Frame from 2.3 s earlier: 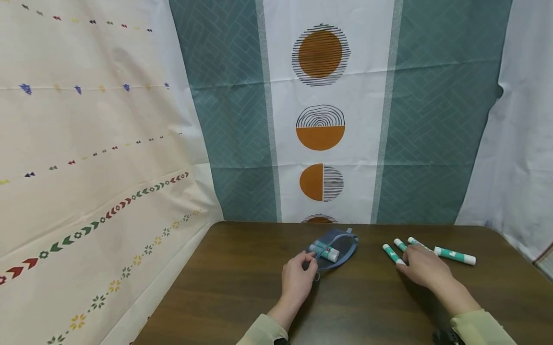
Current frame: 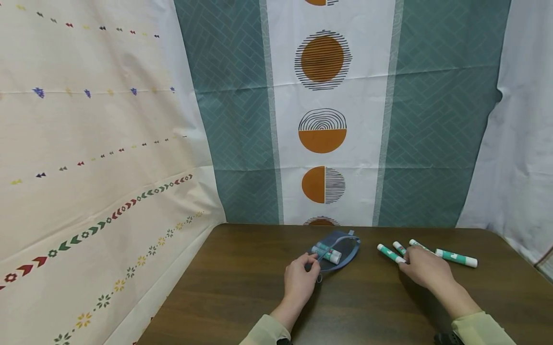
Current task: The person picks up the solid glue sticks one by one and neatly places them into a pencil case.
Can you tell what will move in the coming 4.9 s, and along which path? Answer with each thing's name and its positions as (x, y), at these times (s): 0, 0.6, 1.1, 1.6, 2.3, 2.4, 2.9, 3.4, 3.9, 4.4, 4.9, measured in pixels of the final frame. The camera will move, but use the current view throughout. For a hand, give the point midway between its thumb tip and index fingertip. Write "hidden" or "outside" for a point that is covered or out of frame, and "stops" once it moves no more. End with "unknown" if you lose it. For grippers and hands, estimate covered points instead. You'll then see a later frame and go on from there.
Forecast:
green and white glue stick: (391, 254) (384, 252) (376, 253) (365, 258) (346, 259) (344, 259) (335, 261) (331, 259) (327, 258) stops
right hand: (404, 268) (393, 263) (386, 263) (375, 268) (357, 267) (354, 267) (346, 269) (341, 265) (337, 265) stops

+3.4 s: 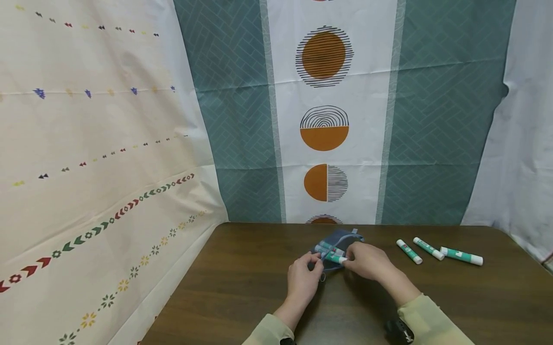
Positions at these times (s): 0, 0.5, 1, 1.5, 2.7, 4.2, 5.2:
right hand: (344, 264) (340, 263) (339, 264) (339, 266) (339, 263) (376, 248) (402, 248)

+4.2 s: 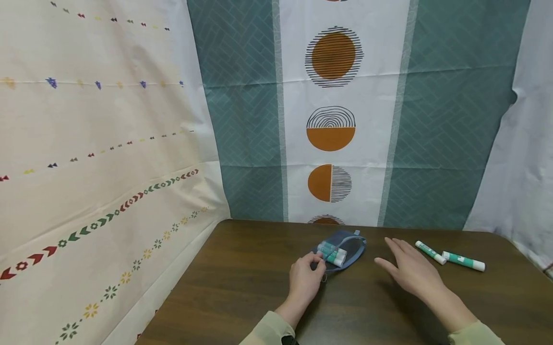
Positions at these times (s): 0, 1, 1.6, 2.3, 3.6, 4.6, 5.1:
green and white glue stick: (411, 254) (411, 254) (411, 254) (411, 254) (407, 255) (404, 252) (392, 247)
right hand: (379, 250) (405, 250) (414, 256) (413, 265) (414, 269) (415, 265) (402, 259)

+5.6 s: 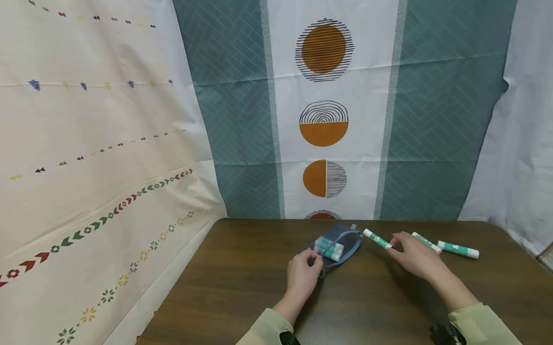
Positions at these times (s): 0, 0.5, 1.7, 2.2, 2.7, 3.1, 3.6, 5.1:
green and white glue stick: (378, 240) (363, 249) (332, 257) (328, 255) stops
right hand: (387, 250) (373, 258) (343, 264) (339, 264) (337, 264) (337, 265) (334, 263) (352, 257)

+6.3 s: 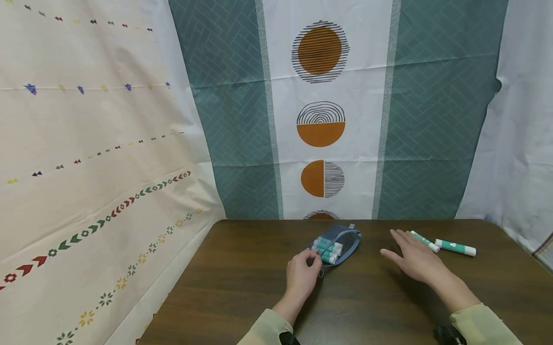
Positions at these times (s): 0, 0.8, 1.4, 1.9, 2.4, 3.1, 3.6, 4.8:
green and white glue stick: (425, 241) (425, 241) (425, 241) (425, 241) (420, 241) (417, 242) (415, 242) (395, 239)
right hand: (385, 242) (406, 236) (420, 236) (425, 242) (427, 249) (427, 253) (425, 256) (408, 252)

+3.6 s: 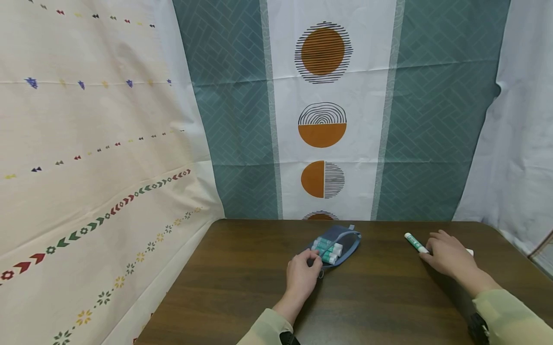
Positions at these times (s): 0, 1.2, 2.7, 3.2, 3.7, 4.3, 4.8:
green and white glue stick: (416, 243) (397, 240) (369, 247) (359, 247) (351, 251) (346, 254) (339, 256)
right hand: (424, 257) (407, 253) (377, 259) (367, 260) (359, 263) (354, 264) (347, 266)

